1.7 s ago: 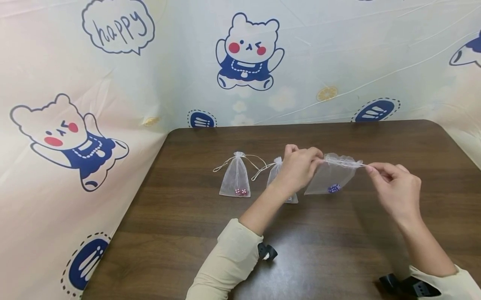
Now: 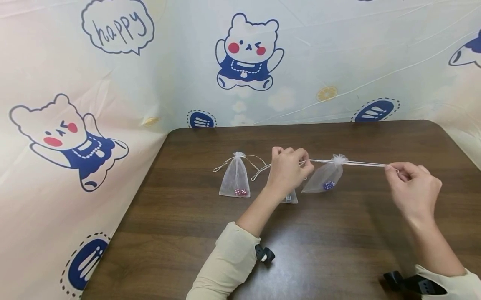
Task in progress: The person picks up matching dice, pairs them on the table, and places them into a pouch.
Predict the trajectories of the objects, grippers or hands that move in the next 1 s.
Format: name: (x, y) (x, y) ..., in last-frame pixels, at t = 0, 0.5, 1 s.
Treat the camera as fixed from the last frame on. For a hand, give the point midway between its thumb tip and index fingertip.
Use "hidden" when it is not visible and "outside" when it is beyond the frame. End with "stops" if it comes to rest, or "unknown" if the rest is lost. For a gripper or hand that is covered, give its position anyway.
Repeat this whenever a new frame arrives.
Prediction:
right hand: (385, 166) (371, 162) (356, 159)

